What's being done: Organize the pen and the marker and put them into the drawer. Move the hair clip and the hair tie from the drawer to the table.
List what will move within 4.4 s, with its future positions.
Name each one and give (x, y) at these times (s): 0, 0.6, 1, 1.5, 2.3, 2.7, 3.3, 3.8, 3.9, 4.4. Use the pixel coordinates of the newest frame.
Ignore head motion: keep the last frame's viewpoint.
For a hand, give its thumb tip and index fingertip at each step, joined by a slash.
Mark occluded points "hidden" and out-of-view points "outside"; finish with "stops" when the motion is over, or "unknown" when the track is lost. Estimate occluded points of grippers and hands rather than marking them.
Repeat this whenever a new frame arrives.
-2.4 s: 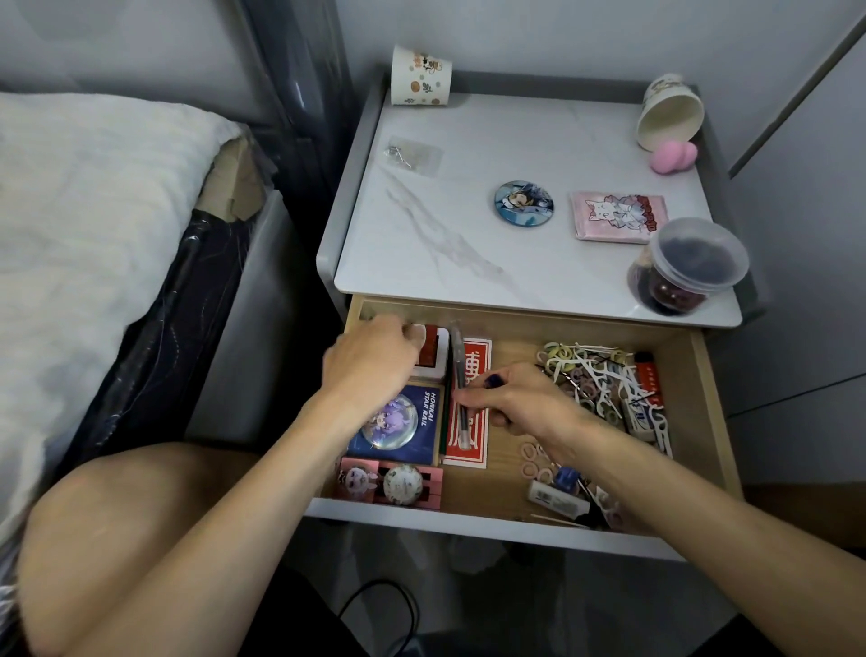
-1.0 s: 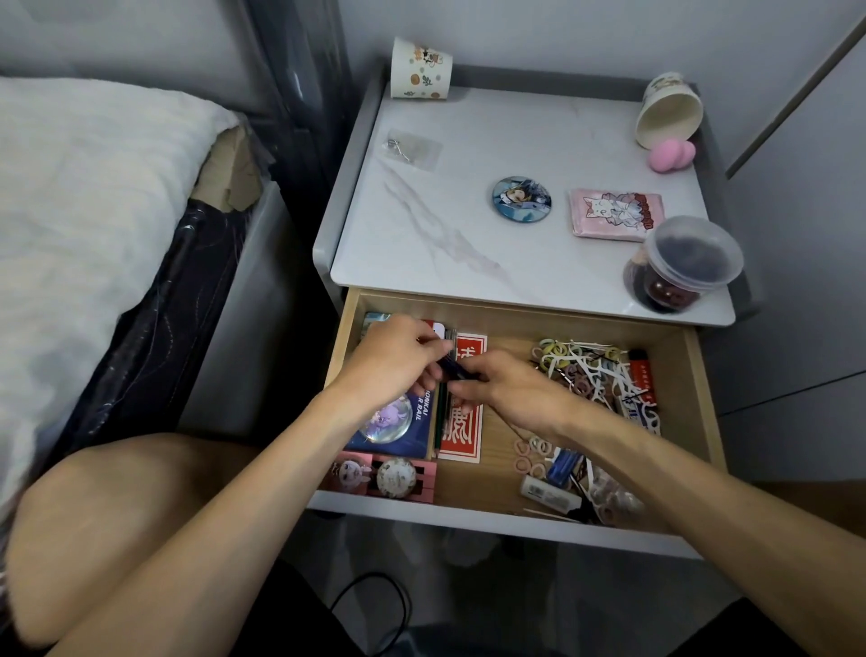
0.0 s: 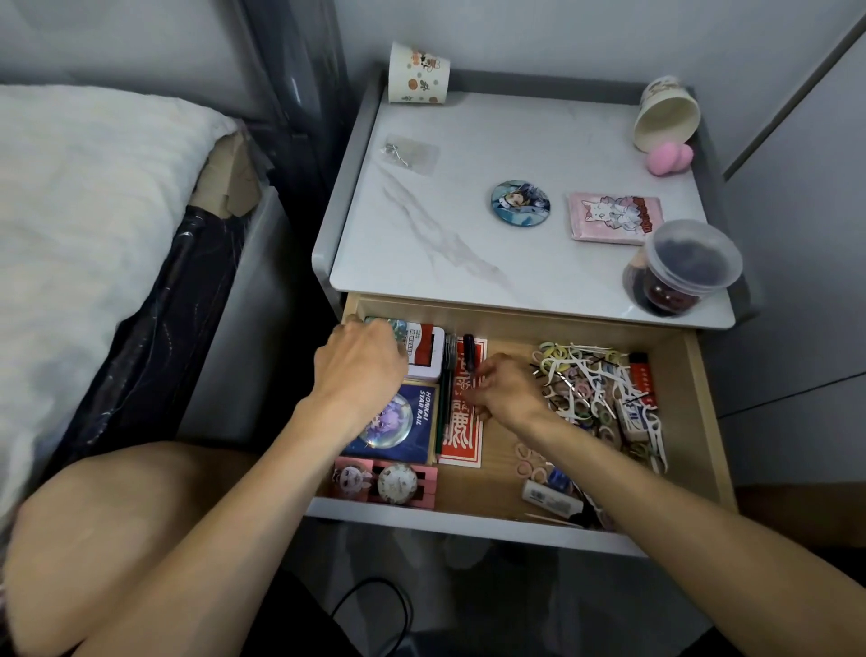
bunch of hair ties, clips and floss picks: (590, 393) (590, 393) (590, 393) (590, 418) (586, 413) (580, 426) (586, 440) (572, 430) stops
blue lighter: (560, 480) (560, 480) (560, 480) (589, 461) hidden hidden (571, 405) (542, 319) (503, 261) (418, 190)
white lighter: (553, 500) (553, 500) (553, 500) (553, 500) (555, 433) (561, 437) (556, 417) (530, 330) (497, 275) (422, 202)
metal hex key: hidden hidden hidden hidden hidden hidden hidden hidden (566, 296) (464, 250)
left hand: (401, 335)/(383, 335) (405, 334)/(384, 336) (464, 373)/(455, 339) (540, 500)/(586, 411) (526, 430)/(569, 382) (543, 429)/(555, 411) (553, 429)/(556, 409) (524, 350)/(528, 338) (495, 308)/(499, 298) (415, 226)/(410, 223)
right hand: (462, 396)/(471, 377) (468, 368)/(463, 335) (534, 377)/(518, 360) (603, 508)/(591, 389) (598, 393)/(611, 349) (595, 394)/(591, 363) (636, 380)/(603, 356) (629, 314)/(609, 281) (596, 266)/(586, 237) (481, 216)/(488, 222)

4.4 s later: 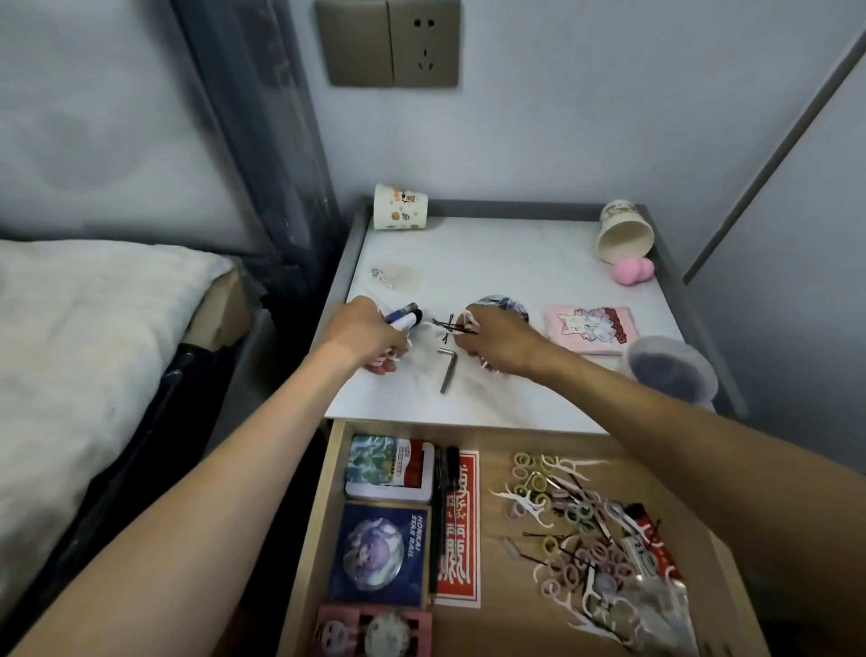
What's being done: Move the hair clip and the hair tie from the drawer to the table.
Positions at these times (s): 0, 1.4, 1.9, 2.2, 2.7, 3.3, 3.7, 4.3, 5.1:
bunch of hair ties, clips and floss picks: (575, 549) (575, 549) (569, 539) (566, 529) (567, 529) (570, 523) (559, 511) (571, 523) (571, 523)
red lighter: (652, 538) hidden hidden (616, 470) hidden hidden hidden (520, 333) (514, 290)
round blue anime badge: (503, 306) (503, 306) (503, 306) (503, 306) (503, 306) (503, 306) (503, 306) (503, 306) (555, 252)
pink tissue pack: (591, 328) (591, 328) (591, 328) (591, 328) (591, 328) (591, 328) (591, 328) (591, 328) (632, 319)
left hand: (398, 346)/(393, 345) (522, 455)/(524, 422) (530, 569)/(552, 465) (531, 555)/(548, 467) (547, 561)/(551, 488) (540, 530)/(542, 528) (546, 525)/(540, 515) (459, 378)/(452, 379) (417, 331)/(417, 334)
right hand: (460, 334)/(468, 340) (588, 568)/(577, 499) (637, 584)/(586, 477) (601, 582)/(599, 465) (600, 546)/(586, 482) (609, 522)/(593, 468) (607, 536)/(582, 470) (539, 362)/(523, 319) (530, 295)/(527, 265)

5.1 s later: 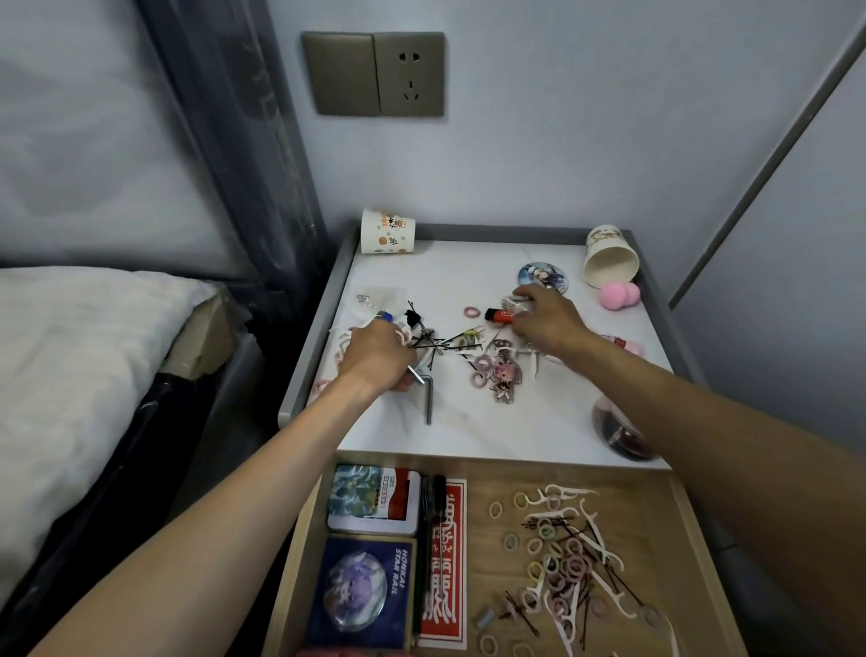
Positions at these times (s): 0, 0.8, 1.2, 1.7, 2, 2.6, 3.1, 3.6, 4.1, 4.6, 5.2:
bunch of hair ties, clips and floss picks: (562, 555) (562, 555) (562, 555) (562, 555) (562, 555) (559, 548) (563, 550) (552, 523) (553, 529) (564, 558) (569, 560)
red lighter: (502, 316) (499, 322) (487, 329) (477, 316) (487, 313) stops
pink tissue pack: (620, 347) (599, 351) stops
left hand: (402, 359)/(403, 361) (374, 352)/(396, 350) (401, 356)/(399, 346) (405, 376)/(406, 365) (373, 390)/(399, 373) (491, 638)/(532, 570) (506, 607)/(547, 543) outside/(568, 540) (553, 613)/(559, 547) (527, 583)/(555, 566) (553, 584)/(571, 559)
right hand: (517, 321)/(514, 291) (514, 339)/(515, 305) (491, 335)/(490, 316) (490, 331)/(476, 309) (490, 410)/(471, 392) (644, 617)/(610, 568) (662, 597)/(634, 586) (604, 566)/(593, 505) (585, 574)/(555, 501) (605, 544)/(586, 524) (593, 532)/(594, 522)

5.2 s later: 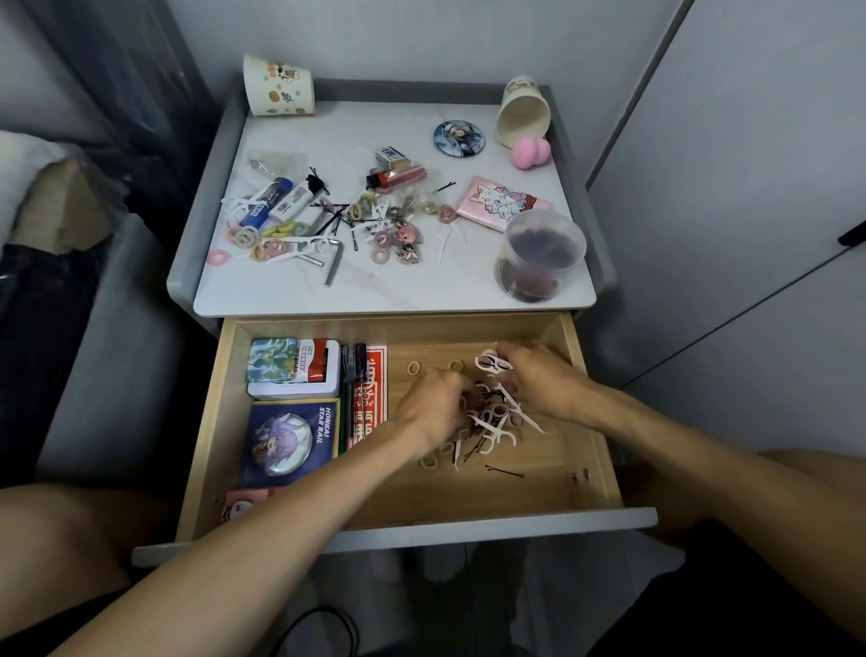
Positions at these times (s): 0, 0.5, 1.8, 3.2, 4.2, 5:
bunch of hair ties, clips and floss picks: (484, 406) (448, 336) (474, 406) (474, 406) (462, 404) (471, 388)
pink tissue pack: (501, 206) (501, 206) hidden (498, 165) (505, 176) (505, 176)
clear lidded plastic tub: (539, 255) (539, 255) (539, 255) (581, 197) (561, 217) (561, 217)
left hand: (462, 418)/(478, 397) (422, 352)/(418, 340) (263, 229)/(274, 214) (435, 305)/(432, 301) (447, 453)/(456, 362) (445, 408)/(454, 389)
right hand: (497, 372)/(499, 365) (470, 323)/(472, 315) (463, 187)/(455, 195) (512, 254)/(506, 188) (475, 427)/(465, 369) (527, 383)/(500, 367)

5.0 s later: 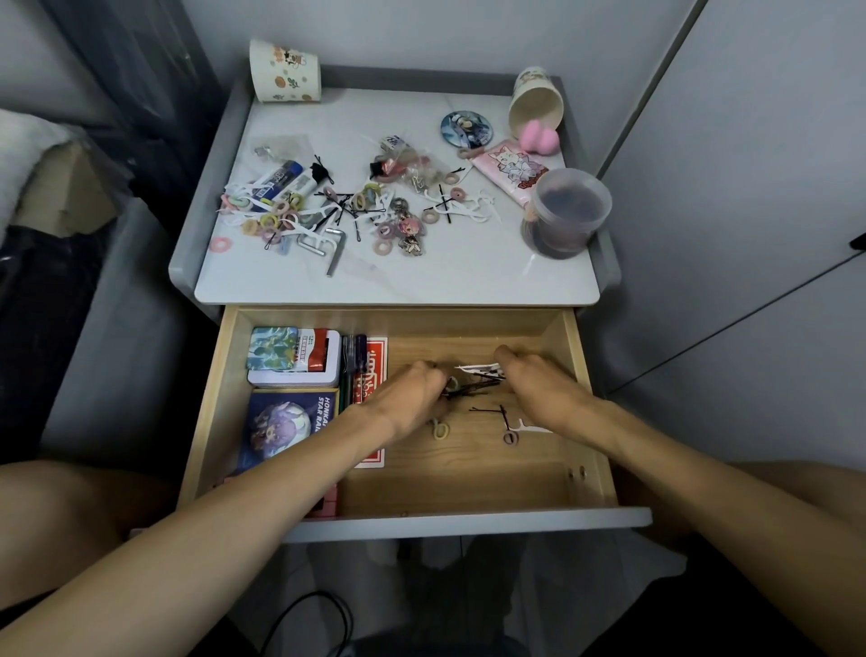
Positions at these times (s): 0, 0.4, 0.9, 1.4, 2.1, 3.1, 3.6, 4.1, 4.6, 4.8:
bunch of hair ties, clips and floss picks: (471, 382) (465, 341) (421, 233) (430, 221) (409, 225) stops
left hand: (444, 402)/(454, 383) (435, 369)/(434, 365) (362, 266)/(360, 266) (380, 227)/(368, 199) (443, 438)/(461, 359) (457, 414)/(470, 364) (441, 391)/(441, 405) (442, 408)/(448, 399) (436, 399)/(449, 377) (428, 424)/(457, 406)
right hand: (527, 380)/(501, 362) (497, 344)/(498, 341) (483, 226)/(487, 224) (492, 243)/(471, 204) (543, 403)/(522, 400) (489, 411)/(486, 385) (498, 394)/(489, 376) (502, 386)/(502, 381) (493, 466)/(474, 418) (490, 452)/(478, 433)

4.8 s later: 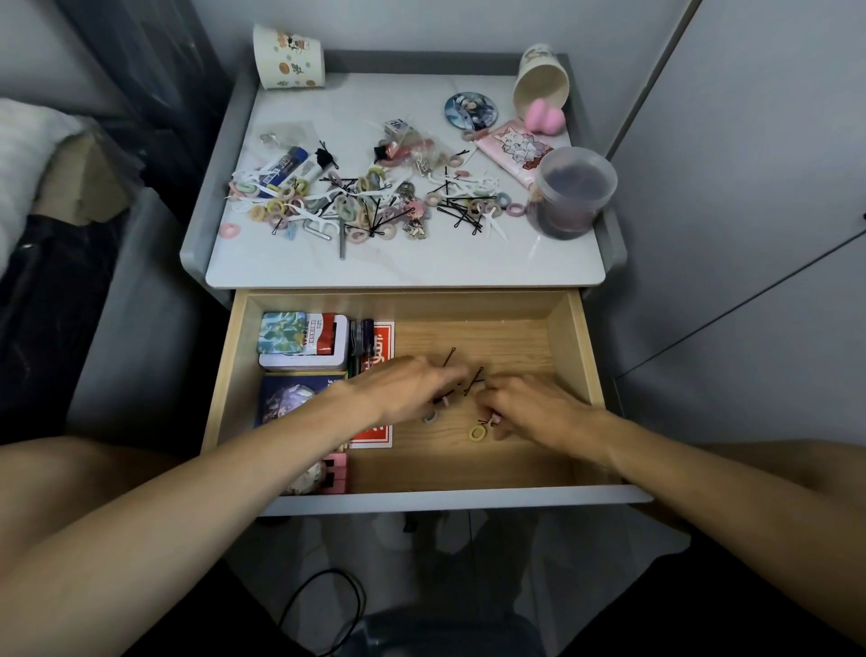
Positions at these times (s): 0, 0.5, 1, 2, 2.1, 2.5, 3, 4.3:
small bunch of bobby pins and hair ties: (468, 390) (466, 393) (473, 401) (476, 383) (475, 382) (484, 396) (481, 387) (418, 382)
left hand: (434, 405)/(463, 388) (433, 418)/(430, 417) (457, 417)/(460, 420) (421, 353)/(432, 361) (437, 352)/(439, 354) (464, 368)/(463, 363) (456, 378)/(453, 379) (421, 385)/(417, 381)
right hand: (496, 433)/(483, 415) (500, 410)/(488, 405) (501, 407)/(488, 392) (506, 405)/(502, 407) (497, 424)/(497, 410) (504, 426)/(495, 421) (512, 419)/(501, 414) (481, 429)/(477, 424)

